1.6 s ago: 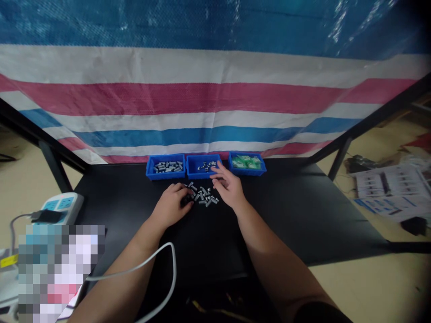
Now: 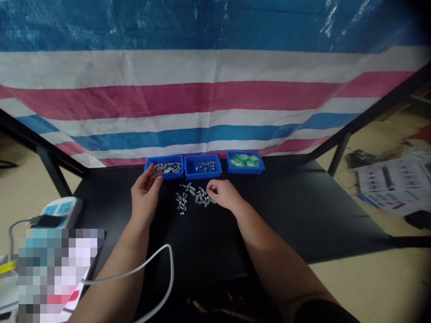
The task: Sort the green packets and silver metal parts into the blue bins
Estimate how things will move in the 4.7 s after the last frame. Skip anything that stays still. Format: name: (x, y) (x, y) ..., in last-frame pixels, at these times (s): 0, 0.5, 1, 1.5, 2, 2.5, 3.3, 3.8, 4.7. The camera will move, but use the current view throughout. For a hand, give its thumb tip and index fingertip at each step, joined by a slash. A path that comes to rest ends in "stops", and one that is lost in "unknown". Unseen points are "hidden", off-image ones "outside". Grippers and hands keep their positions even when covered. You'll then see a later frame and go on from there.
small silver nut: hidden hidden hidden hidden hidden hidden (201, 194) (203, 191) (231, 170)
left hand: (164, 177)/(157, 167) (182, 189)/(184, 187) (189, 199)/(193, 194) (189, 199)/(193, 194) (192, 194)/(193, 191) (184, 188)/(184, 185) (161, 177)/(156, 169) (164, 181)/(163, 177) (170, 184)/(171, 183)
right hand: (209, 191)/(208, 192) (209, 187)/(209, 187) (211, 182)/(210, 181) (223, 174)/(222, 166) (209, 186)/(204, 182) (205, 195)/(201, 194) (204, 195)/(202, 197) (205, 194)/(203, 194) (230, 172)/(230, 170)

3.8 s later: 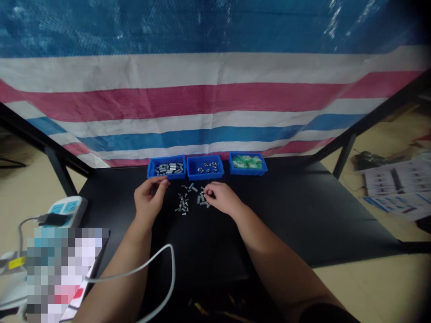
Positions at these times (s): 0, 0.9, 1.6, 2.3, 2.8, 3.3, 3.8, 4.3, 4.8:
small silver nut: (205, 192) (232, 171) hidden hidden hidden hidden hidden hidden hidden
small silver nut: hidden hidden hidden hidden hidden hidden hidden (206, 185) (218, 182)
left hand: (166, 181)/(165, 177) (172, 185)/(173, 184) (175, 186)/(176, 185) (193, 196)/(197, 188) (168, 176)/(168, 169) (174, 183)/(177, 181) (183, 198)/(184, 189) (177, 201)/(183, 193) (177, 196)/(180, 192)
right hand: (207, 195)/(204, 195) (232, 173)/(232, 171) (213, 192)/(209, 190) (215, 190)/(214, 190) (214, 190)/(214, 190) (214, 189)/(214, 188) (207, 189)/(205, 187) (209, 187)/(206, 184) (218, 183)/(219, 184)

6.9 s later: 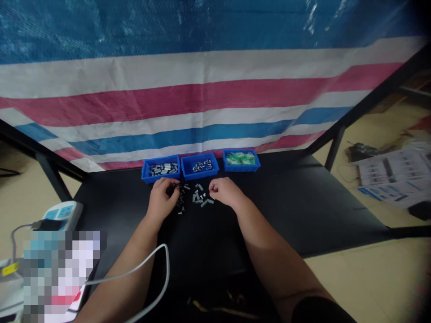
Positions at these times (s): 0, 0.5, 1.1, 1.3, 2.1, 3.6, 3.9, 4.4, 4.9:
small silver nut: (210, 190) (212, 170) hidden hidden hidden hidden hidden hidden hidden
small silver nut: hidden hidden hidden (208, 198) (215, 176) hidden hidden hidden hidden
left hand: (178, 187)/(179, 184) (189, 190)/(192, 175) (187, 191)/(190, 174) (185, 189)/(190, 175) (169, 194)/(175, 189) (174, 206)/(178, 200) stops
right hand: (213, 193)/(210, 192) (213, 176)/(210, 172) (211, 202)/(210, 200) (212, 200)/(210, 200) (215, 177)/(215, 177) (206, 181)/(205, 181) (214, 176)/(210, 166) (205, 180)/(200, 175) (201, 197)/(197, 196)

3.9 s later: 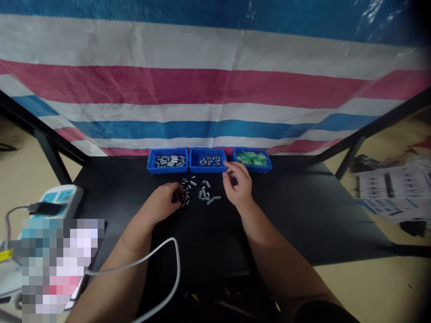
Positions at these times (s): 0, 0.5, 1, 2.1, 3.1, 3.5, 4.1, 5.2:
small silver nut: hidden hidden hidden hidden (206, 180) (215, 173) hidden hidden
left hand: (176, 201)/(183, 195) (177, 201)/(184, 195) (177, 202)/(183, 196) (185, 210)/(177, 206) (188, 199)/(190, 199) (188, 195)/(187, 195) (191, 192)/(191, 191) (195, 194)/(197, 195)
right hand: (226, 175)/(223, 163) (215, 178)/(209, 171) (208, 194)/(204, 193) (213, 177)/(209, 169) (208, 182)/(206, 180) (215, 175)/(214, 173) (210, 184)/(206, 181) (208, 192)/(206, 191)

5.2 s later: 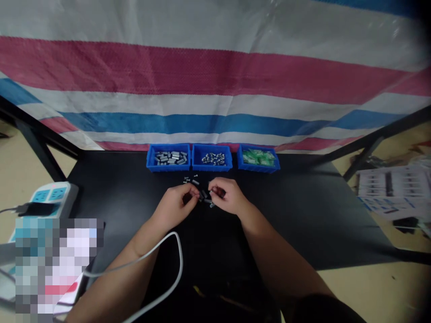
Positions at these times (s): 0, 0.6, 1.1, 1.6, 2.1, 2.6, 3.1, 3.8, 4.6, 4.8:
small silver nut: (210, 190) (223, 170) hidden hidden hidden hidden hidden hidden hidden hidden
small silver nut: hidden hidden hidden (210, 180) (229, 172) hidden hidden hidden hidden hidden
left hand: (198, 197)/(200, 197) (193, 195)/(196, 195) (191, 194)/(193, 193) (192, 194)/(193, 193) (192, 195)/(194, 195) (187, 194)/(188, 189) (183, 198)/(185, 190) (204, 201)/(198, 194) (197, 212)/(203, 204) (199, 211)/(204, 204)
right hand: (212, 194)/(210, 193) (222, 175)/(222, 166) (209, 184)/(208, 180) (211, 182)/(209, 181) (228, 176)/(230, 170) (214, 182)/(210, 179) (211, 184)/(206, 183) (206, 199)/(203, 197) (220, 179)/(217, 177) (218, 181)/(215, 181)

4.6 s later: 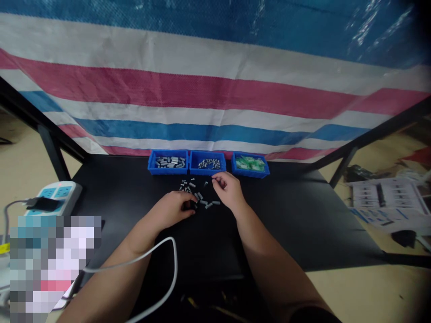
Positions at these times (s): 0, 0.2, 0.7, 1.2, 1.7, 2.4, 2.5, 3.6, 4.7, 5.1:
left hand: (193, 211)/(198, 203) (194, 211)/(199, 204) (192, 209)/(197, 209) (192, 211)/(197, 209) (191, 202)/(195, 200) (191, 202)/(191, 197) (192, 205)/(194, 201) (197, 196)/(198, 197) (179, 187)/(179, 185) (181, 198)/(180, 194)
right hand: (214, 181)/(211, 178) (212, 182)/(210, 182) (209, 185)/(206, 185) (206, 190)/(202, 190) (203, 197)/(199, 192) (219, 181)/(219, 172) (217, 181)/(217, 165) (204, 196)/(200, 189) (216, 178)/(217, 163) (213, 182)/(210, 177)

